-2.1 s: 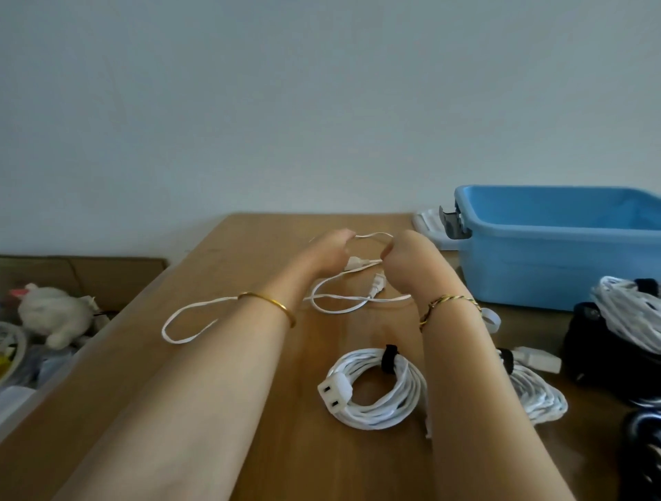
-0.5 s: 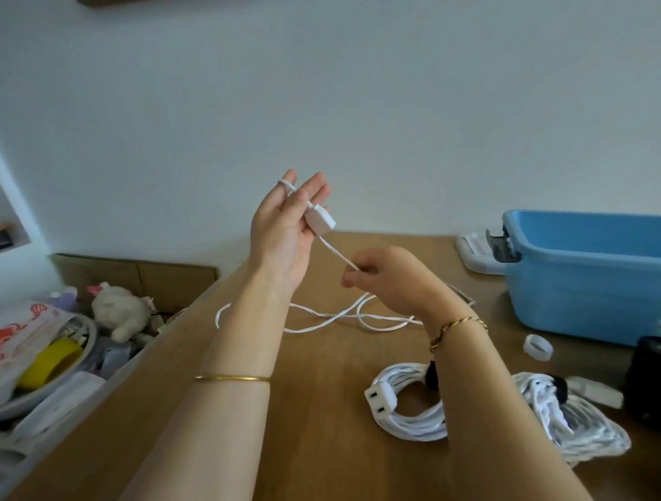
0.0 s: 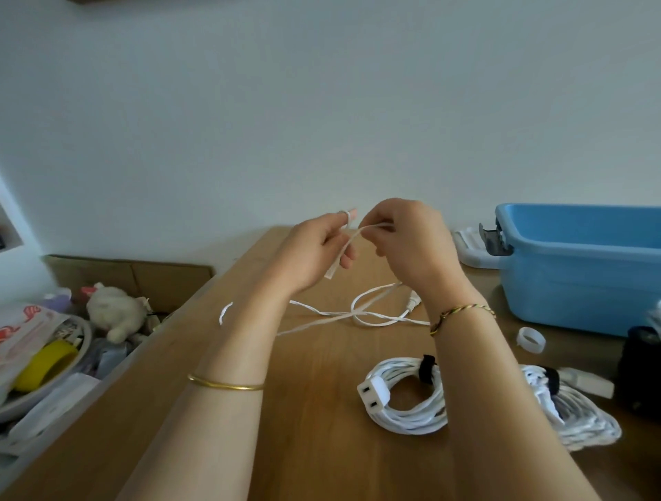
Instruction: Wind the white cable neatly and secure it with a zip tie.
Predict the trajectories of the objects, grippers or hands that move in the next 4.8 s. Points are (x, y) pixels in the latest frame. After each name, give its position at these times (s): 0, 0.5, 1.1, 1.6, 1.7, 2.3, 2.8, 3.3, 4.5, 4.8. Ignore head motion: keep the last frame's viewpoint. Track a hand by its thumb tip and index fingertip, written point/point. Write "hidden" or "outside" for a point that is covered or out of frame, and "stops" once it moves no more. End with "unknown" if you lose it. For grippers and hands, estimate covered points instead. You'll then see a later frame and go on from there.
thin white extension cord: (341, 253) (324, 233) (308, 220) (317, 240) (314, 236) (309, 214) (349, 214) (311, 236) (318, 237) (306, 209)
left hand: (343, 230)/(357, 213) (334, 199)/(371, 208) (308, 203)/(318, 181) (330, 219)/(363, 236) (333, 217)/(368, 235) (293, 182)/(305, 176) (351, 208)/(347, 236) (329, 207)/(362, 233) (333, 212)/(363, 237) (303, 174)/(339, 172)
right hand: (365, 227)/(360, 227) (368, 209)/(357, 209) (333, 249)/(333, 264) (363, 199)/(361, 203) (368, 196)/(363, 202) (323, 269)/(328, 281) (352, 228)/(357, 244) (362, 199)/(349, 194) (363, 204)/(357, 216) (331, 231)/(331, 256)

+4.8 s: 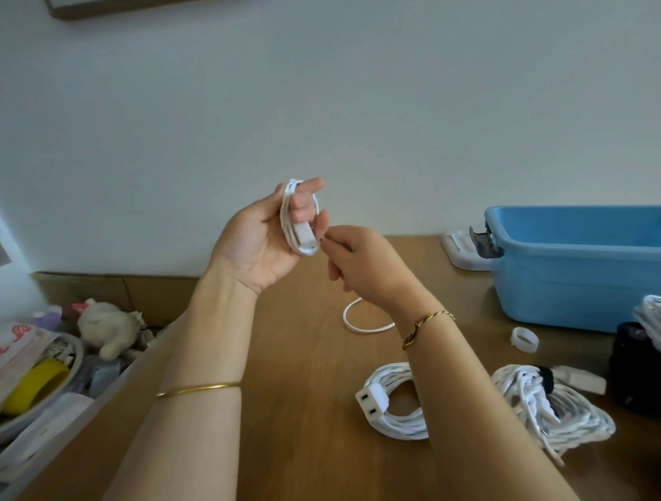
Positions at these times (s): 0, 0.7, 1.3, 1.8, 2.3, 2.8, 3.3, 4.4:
thin white extension cord: (299, 219) (306, 213) (311, 233) (274, 219) (313, 256) (292, 218) (298, 220) (316, 287)
left hand: (296, 185)/(331, 182) (303, 218)/(307, 238) (313, 191)/(356, 207) (263, 193)/(282, 192) (340, 216)/(348, 264) (275, 182)/(307, 179) (294, 193)/(308, 209) (319, 205)/(341, 261)
right hand: (325, 240)/(326, 264) (328, 238)/(334, 246) (353, 217)/(339, 229) (304, 263)/(299, 277) (350, 213)/(345, 212) (325, 262)/(317, 273) (312, 254)/(303, 248) (307, 238)/(316, 253)

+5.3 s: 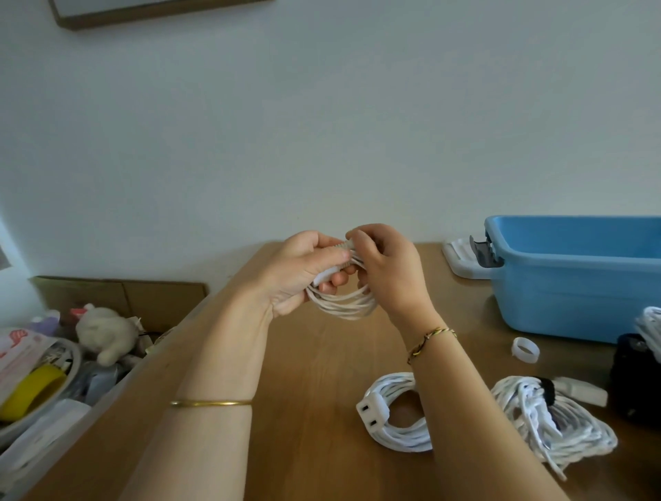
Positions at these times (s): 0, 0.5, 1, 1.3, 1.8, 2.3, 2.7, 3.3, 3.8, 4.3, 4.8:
thin white extension cord: (339, 286) (340, 290) (345, 290) (350, 295) (380, 297) (396, 294) (369, 291) (358, 290) (352, 287) (351, 289) (364, 308)
white cable tie strap: (525, 350) (525, 350) (525, 350) (525, 350) (492, 328) (456, 303) (426, 282) (368, 271) (367, 268) (377, 256) (378, 265)
left hand: (347, 255)/(347, 250) (348, 260)/(344, 256) (347, 258)/(342, 260) (349, 265)/(344, 263) (369, 272)/(362, 266) (377, 270)/(376, 265) (347, 264)/(347, 263) (342, 253)/(340, 255) (340, 247)/(336, 253) (342, 255)/(338, 259) (379, 272)/(370, 263)
right hand: (356, 234)/(346, 237) (354, 286)/(342, 255) (364, 284)/(352, 247) (365, 293)/(357, 256) (410, 280)/(410, 272) (484, 335)/(478, 335) (421, 296)/(410, 273) (363, 256)/(363, 257) (374, 268)/(372, 258) (382, 250)/(373, 244) (390, 264)/(376, 255)

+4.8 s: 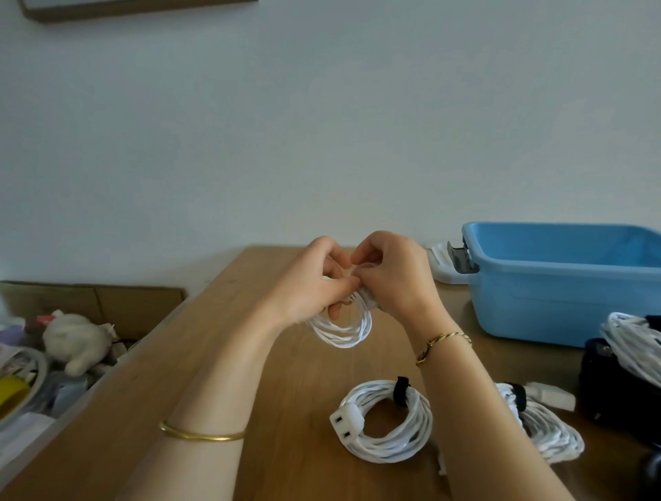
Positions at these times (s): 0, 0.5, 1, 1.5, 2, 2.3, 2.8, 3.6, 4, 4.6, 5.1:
thin white extension cord: (341, 315) (330, 309) (328, 307) (331, 316) (335, 313) (339, 311) (348, 314) (352, 312) (350, 315) (355, 326) (338, 316)
white cable tie strap: (351, 273) (349, 276) (348, 258) (349, 276) (346, 298) (358, 293) (362, 285) (358, 277) (365, 281) (353, 279) (342, 276)
left hand: (356, 279)/(347, 269) (350, 268)/(339, 273) (334, 263)/(330, 274) (349, 266)/(328, 258) (346, 266)/(333, 264) (357, 259)/(343, 268) (368, 292)/(352, 278) (355, 283)/(358, 268) (356, 281)/(349, 280) (352, 291)/(355, 291) (330, 279)/(325, 271)
right hand: (367, 270)/(353, 261) (353, 273)/(346, 265) (367, 261)/(347, 237) (343, 255)/(345, 258) (350, 266)/(349, 276) (350, 264)/(350, 278) (354, 261)/(352, 275) (354, 257)/(354, 273) (362, 258)/(363, 272) (357, 263)/(359, 275) (339, 256)/(338, 268)

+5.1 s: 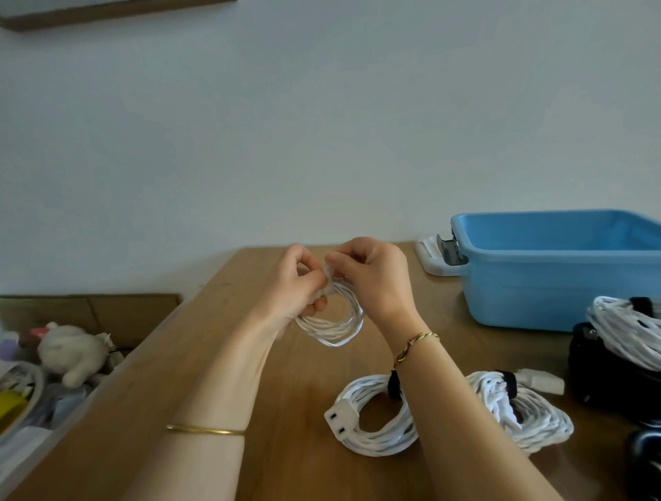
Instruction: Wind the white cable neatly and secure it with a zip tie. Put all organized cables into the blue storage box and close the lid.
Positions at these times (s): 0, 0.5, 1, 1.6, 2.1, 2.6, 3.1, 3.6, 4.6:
thin white extension cord: (330, 314) (308, 290) (316, 296) (313, 305) (347, 290) (503, 240) (528, 211) (416, 245) hidden
white cable tie strap: (329, 275) (302, 265) (315, 270) (316, 275) (348, 256) (504, 207) (539, 184) (417, 224) hidden
blue storage box: (558, 270) (558, 270) (558, 270) (558, 270) (558, 270) (558, 270) (546, 274) (449, 283) (458, 277)
thick white cable bundle with black strap: (523, 412) (523, 412) (523, 412) (523, 412) (523, 412) (523, 412) (523, 412) (523, 412) (503, 416)
left hand: (321, 278)/(315, 270) (291, 258)/(284, 242) (298, 262)/(297, 242) (309, 259)/(303, 242) (331, 246)/(333, 221) (440, 200)/(442, 210) (458, 235)/(450, 234) (366, 258)/(357, 255) (383, 390)/(381, 370)
right hand: (328, 254)/(328, 267) (306, 264)/(300, 266) (320, 268)/(317, 264) (316, 282)/(316, 266) (349, 278)/(348, 246) (520, 223)/(517, 216) (542, 190)/(544, 185) (420, 227)/(427, 219) (515, 408)/(474, 366)

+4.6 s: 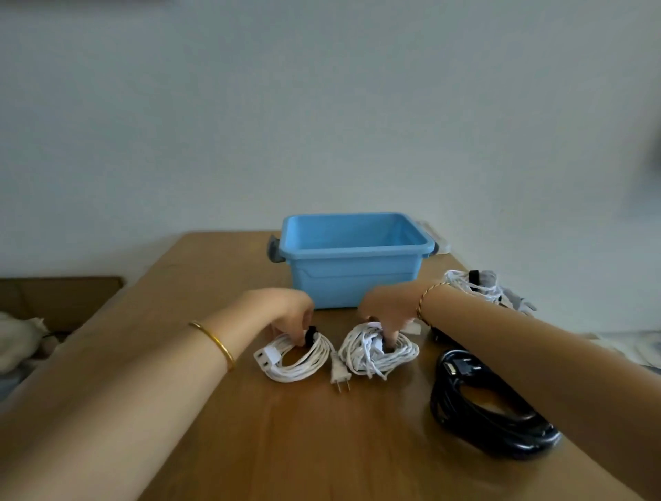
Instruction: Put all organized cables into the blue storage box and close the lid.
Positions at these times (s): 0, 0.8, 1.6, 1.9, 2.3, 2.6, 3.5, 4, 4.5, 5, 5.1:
white coiled cord with black strap: (295, 356) (334, 225) hidden hidden hidden hidden hidden hidden hidden hidden hidden
thick white cable bundle with black strap: (377, 349) (378, 209) hidden hidden hidden hidden hidden hidden hidden hidden hidden
stack of white and black cable coils: (477, 292) (477, 292) (477, 292) (477, 292) (468, 310) (473, 300) (339, 233) (341, 237) (352, 238) stops
coiled black HDMI cable: (492, 405) (492, 405) (492, 405) (492, 405) (492, 405) (492, 405) (492, 405) (492, 405) (492, 405) (442, 332) (420, 280)
left hand: (303, 342)/(303, 328) (316, 218)/(317, 223) (354, 222)/(347, 238) (444, 240)/(433, 246) (489, 286)/(462, 311) (495, 281)/(477, 301) (346, 213)/(325, 238) (342, 231)/(320, 237) (349, 223)/(335, 224) (336, 195)/(337, 199) (327, 190)/(329, 193)
right hand: (389, 346)/(370, 322) (382, 221)/(394, 217) (421, 208)/(416, 217) (488, 271)/(509, 279) (472, 291)/(482, 306) (476, 283)/(484, 291) (331, 221)/(346, 230) (358, 209)/(371, 230) (481, 374)/(439, 344) (445, 313)/(441, 301) (429, 265)/(423, 257)

